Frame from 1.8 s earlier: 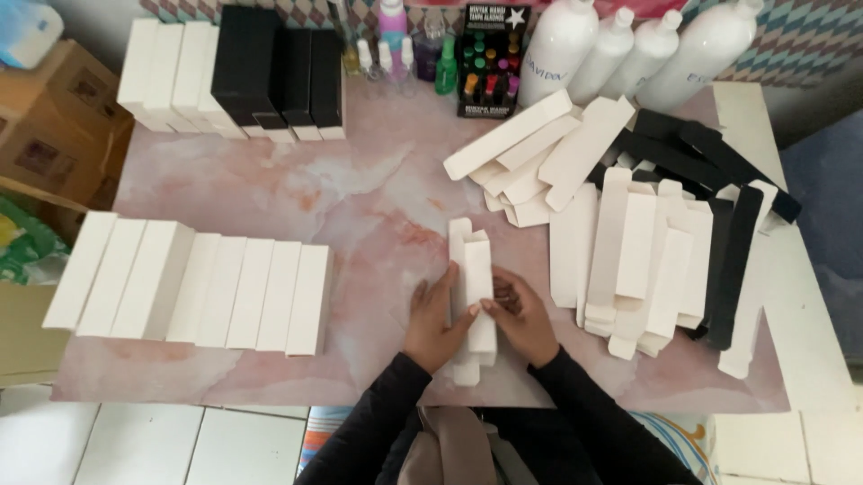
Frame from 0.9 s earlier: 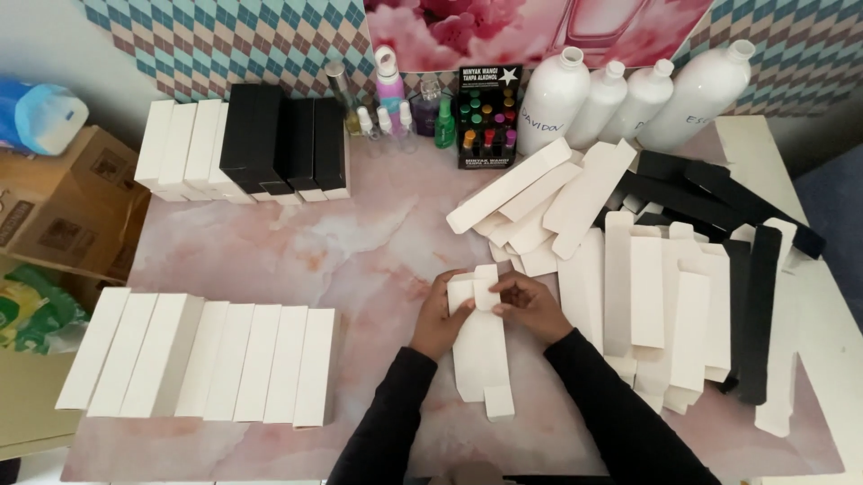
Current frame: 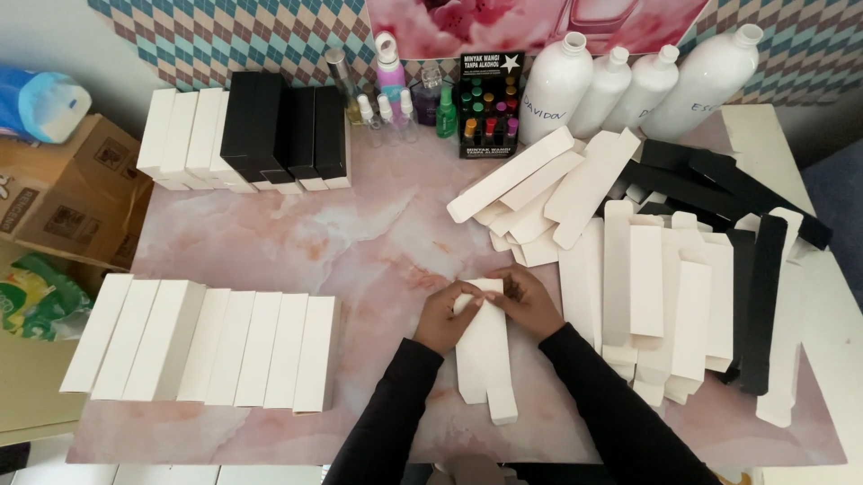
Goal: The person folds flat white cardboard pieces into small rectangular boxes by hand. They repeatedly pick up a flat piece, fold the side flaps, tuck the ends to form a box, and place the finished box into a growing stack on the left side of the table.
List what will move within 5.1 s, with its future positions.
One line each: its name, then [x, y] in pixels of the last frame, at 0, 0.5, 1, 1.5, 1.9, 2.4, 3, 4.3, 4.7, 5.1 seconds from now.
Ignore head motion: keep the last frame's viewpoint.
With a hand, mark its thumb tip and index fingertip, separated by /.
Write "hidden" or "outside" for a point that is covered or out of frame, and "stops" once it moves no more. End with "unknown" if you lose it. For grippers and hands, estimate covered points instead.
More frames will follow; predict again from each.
white cardboard box: [484, 346] [481, 355] [486, 340] [441, 283] [481, 333] [487, 341] [496, 345] [491, 352] [474, 347] [471, 347]
left hand: [479, 294]/[482, 291] [471, 292]/[472, 284] [447, 279]/[459, 263] [453, 265]/[439, 263] [472, 291]/[468, 270] [481, 307]/[481, 286] [482, 306]/[478, 278] [472, 290]/[477, 294] [459, 282]/[453, 286] [426, 278]/[443, 293]
right hand: [487, 294]/[488, 273] [491, 290]/[489, 287] [509, 278]/[509, 279] [532, 260]/[506, 272] [493, 298]/[494, 269] [491, 289]/[496, 289] [494, 289]/[501, 288] [490, 299]/[507, 292] [501, 304]/[508, 290] [489, 343]/[495, 320]

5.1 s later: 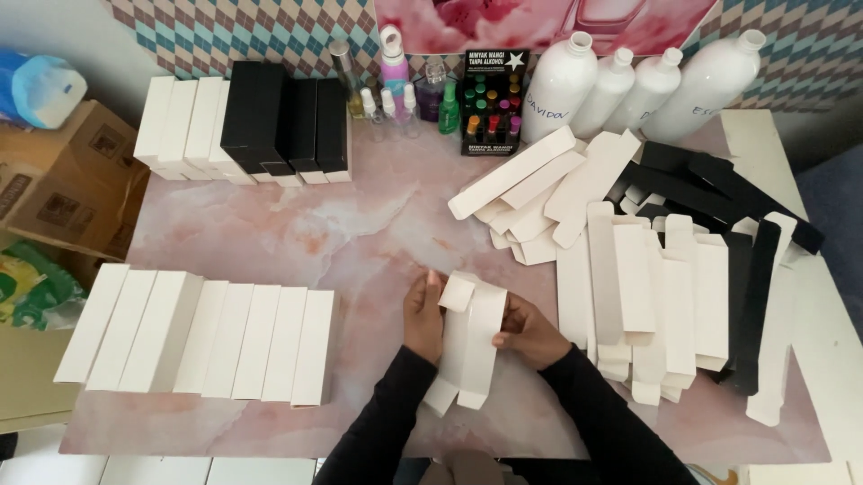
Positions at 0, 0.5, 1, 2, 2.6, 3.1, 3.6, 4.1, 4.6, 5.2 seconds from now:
white cardboard box: [469, 342] [480, 335] [481, 322] [477, 335] [475, 342] [476, 313] [450, 318] [475, 333] [471, 338] [478, 322]
left hand: [425, 273]/[442, 288] [496, 359]/[479, 346] [476, 350]/[469, 311] [483, 377]/[472, 341] [480, 368]/[467, 350] [466, 353]/[453, 336] [467, 353]/[448, 319] [477, 363]/[464, 337] [477, 359]/[452, 340] [477, 360]/[469, 331]
right hand: [487, 339]/[494, 316] [486, 361]/[508, 334] [503, 345]/[501, 317] [501, 358]/[488, 340] [496, 360]/[487, 352] [508, 344]/[525, 332] [473, 371]/[475, 330] [496, 359]/[481, 339] [493, 352]/[485, 344] [495, 342]/[491, 335]

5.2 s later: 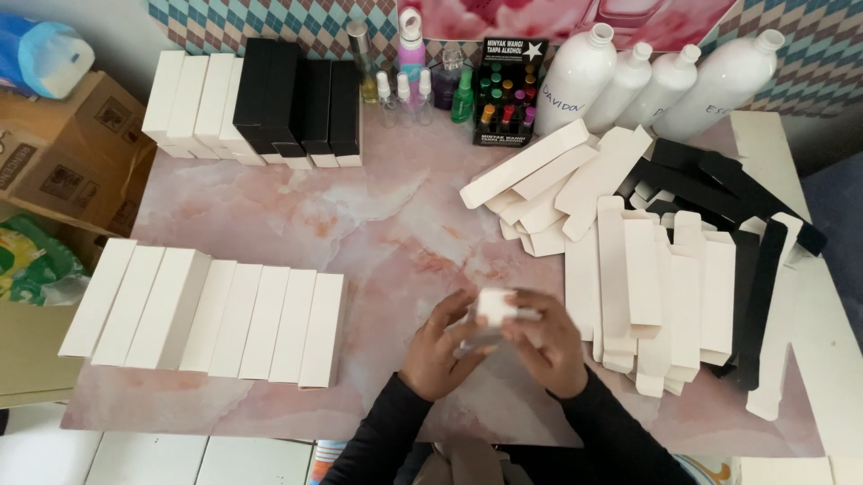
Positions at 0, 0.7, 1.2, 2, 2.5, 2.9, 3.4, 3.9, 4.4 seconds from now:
left hand: [491, 346]/[484, 317] [500, 381]/[479, 306] stops
right hand: [510, 328]/[507, 320] [483, 300]/[498, 263] [497, 285]/[508, 253] [511, 259]/[517, 254] [494, 277]/[502, 266] [515, 265]/[522, 252] [496, 270]/[498, 257] [509, 289]/[521, 246] [488, 298]/[494, 263]

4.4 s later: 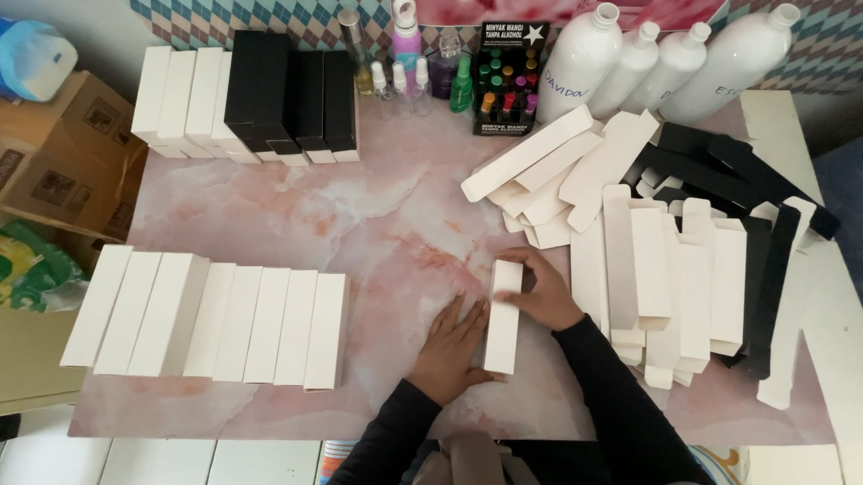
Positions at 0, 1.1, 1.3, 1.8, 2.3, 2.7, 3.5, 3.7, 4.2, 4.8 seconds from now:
white cardboard box: [503, 317] [503, 315] [503, 314] [505, 313] [504, 302] [387, 297] [197, 318] stops
left hand: [504, 378]/[487, 307] [510, 377]/[501, 310] [509, 375]/[510, 321] [504, 373]/[489, 312] [485, 356]/[475, 324] [349, 370]/[339, 363] [218, 393]/[149, 393] [219, 388]/[151, 390] [248, 391]/[164, 392] [531, 364]/[523, 308]
right hand: [495, 294]/[501, 258] [497, 281]/[507, 254] [511, 251]/[514, 252] [505, 280]/[516, 255] [533, 255]/[530, 255] [427, 267]/[427, 244] [212, 284]/[209, 264] [214, 282]/[208, 265] [276, 295]/[269, 275] [498, 325]/[487, 317]

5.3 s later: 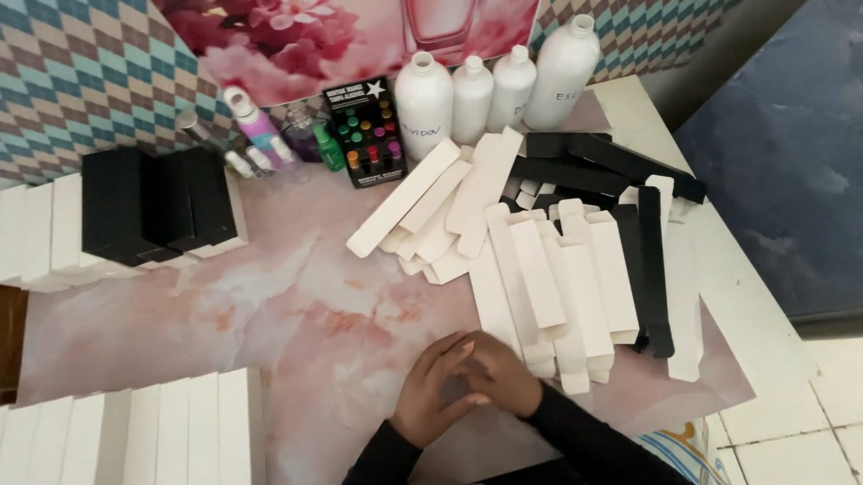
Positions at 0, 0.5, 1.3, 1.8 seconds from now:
flat white cardboard box blank: [527, 273] [527, 273] [413, 352] [401, 372]
left hand: [484, 396]/[471, 343] [527, 309]/[507, 276] [409, 341]/[393, 314] [385, 360]/[365, 323]
right hand: [458, 364]/[447, 361] [541, 298]/[543, 281] [435, 355]/[426, 333] [390, 319]/[396, 324]

